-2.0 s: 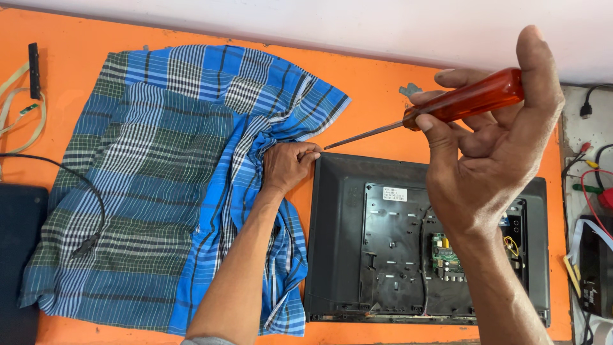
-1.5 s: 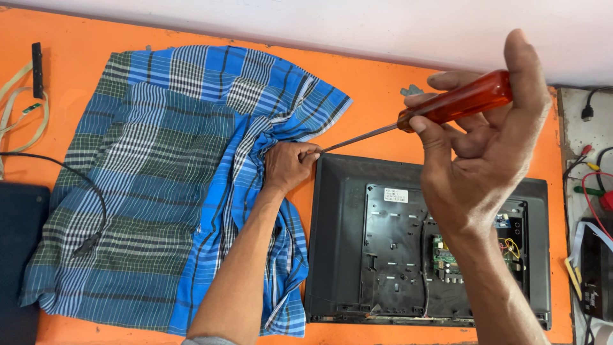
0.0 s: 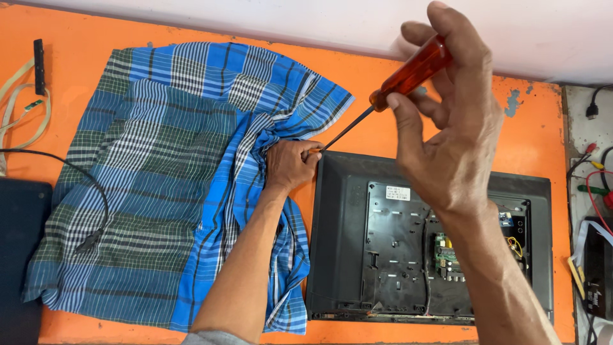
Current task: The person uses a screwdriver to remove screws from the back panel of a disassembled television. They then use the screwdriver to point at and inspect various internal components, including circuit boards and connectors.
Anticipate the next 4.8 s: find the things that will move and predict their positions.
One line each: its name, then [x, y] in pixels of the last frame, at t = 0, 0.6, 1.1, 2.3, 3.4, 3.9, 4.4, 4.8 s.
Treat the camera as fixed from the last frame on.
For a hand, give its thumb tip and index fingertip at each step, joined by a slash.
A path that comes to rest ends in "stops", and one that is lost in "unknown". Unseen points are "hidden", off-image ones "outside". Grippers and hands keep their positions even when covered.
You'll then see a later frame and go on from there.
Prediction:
red-handled screwdriver: [388, 93] [379, 93] [377, 92] [379, 90] [375, 88] [378, 85] [374, 89] [379, 91]
right hand: [388, 92]/[436, 35] [378, 88]/[415, 32] [370, 86]/[414, 24] [369, 96]/[409, 35] [363, 82]/[407, 25] [375, 91]/[417, 34] [364, 86]/[417, 20] [373, 88]/[414, 31]

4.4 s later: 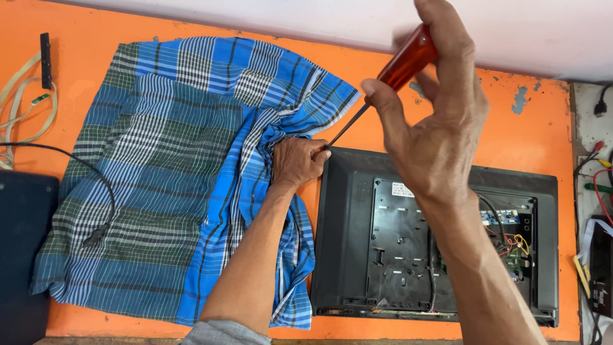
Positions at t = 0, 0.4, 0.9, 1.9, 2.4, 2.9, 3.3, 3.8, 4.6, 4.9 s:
red-handled screwdriver: [385, 82] [390, 84] [385, 87] [385, 86] [385, 89] [382, 92] [387, 84] [394, 80] [399, 81] [392, 86]
left hand: [327, 152]/[327, 150] [327, 151]/[326, 150] [327, 151]/[326, 149] [327, 151]/[327, 149] [326, 151]/[326, 149] [325, 152]/[322, 144] [320, 153]/[317, 144] stops
right hand: [374, 79]/[432, 11] [384, 82]/[429, 23] [376, 87]/[423, 31] [378, 90]/[425, 38] [373, 90]/[422, 37] [361, 98]/[413, 31] [362, 91]/[420, 21] [366, 90]/[412, 13] [373, 87]/[411, 18] [373, 91]/[399, 36]

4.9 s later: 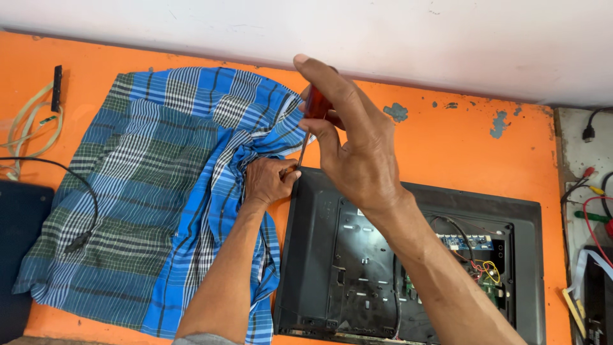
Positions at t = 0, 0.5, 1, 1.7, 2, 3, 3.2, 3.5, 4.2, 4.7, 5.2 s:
red-handled screwdriver: [314, 111] [320, 94] [517, 134] [526, 147] [531, 144] [557, 153] [566, 156] [568, 159] [580, 154] [531, 161] [526, 162]
left hand: [299, 174]/[296, 165] [293, 167]/[292, 154] [314, 168]/[329, 154] [335, 167]/[344, 159] [337, 167]/[345, 159] [338, 160]/[350, 153] [339, 162]/[350, 154] [342, 162]/[352, 155] [356, 163]/[364, 155] [364, 179]/[367, 174] [363, 172]/[369, 166]
right hand: [305, 116]/[304, 69] [309, 104]/[310, 38] [532, 123]/outside [537, 138]/outside [542, 135]/outside [582, 146]/outside [591, 149]/outside [589, 155]/outside [600, 149]/outside [543, 152]/outside [536, 158]/outside

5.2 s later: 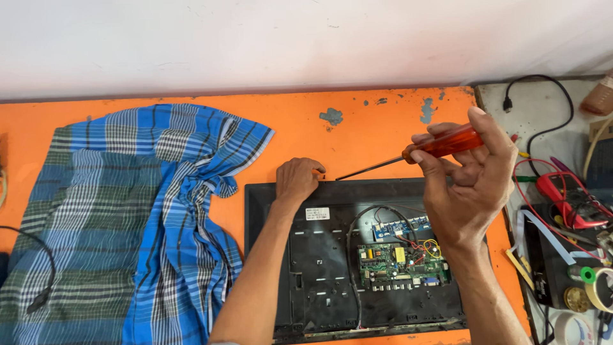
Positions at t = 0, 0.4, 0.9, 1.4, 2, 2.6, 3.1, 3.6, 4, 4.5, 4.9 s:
red-handled screwdriver: [414, 152] [411, 155] [417, 155] [414, 155] [406, 155] [397, 157] [392, 158] [388, 157] [367, 156] [362, 156] [361, 150]
right hand: [425, 147]/[471, 119] [420, 150]/[465, 123] [425, 150]/[477, 122] [422, 148]/[473, 119] [416, 150]/[464, 122] [404, 153]/[449, 124] [398, 154]/[439, 125] [393, 155]/[428, 126] [366, 159]/[401, 118] [356, 156]/[376, 116] [346, 151]/[368, 109]

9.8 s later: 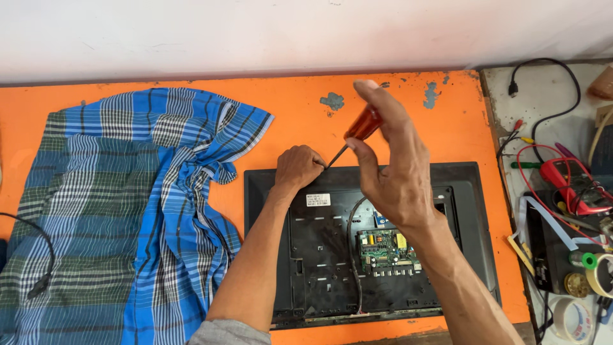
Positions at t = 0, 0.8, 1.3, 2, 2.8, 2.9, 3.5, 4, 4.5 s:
red-handled screwdriver: [353, 135] [354, 135] [353, 136] [537, 166] [509, 162] [512, 161] [546, 164] [558, 166] [582, 182]
left hand: [318, 166]/[324, 166] [319, 165]/[325, 165] [319, 166]/[325, 166] [335, 145]/[349, 145] [351, 151]/[362, 148] [352, 150]/[364, 147] [363, 147]/[377, 144] [356, 147]/[368, 150] [378, 149]/[378, 152]
right hand: [353, 134]/[375, 89] [352, 137]/[370, 93] [354, 138]/[368, 95] [562, 161]/[591, 149] [540, 157]/outside [544, 165]/outside [573, 164]/[606, 150] [586, 167]/outside [605, 188]/outside

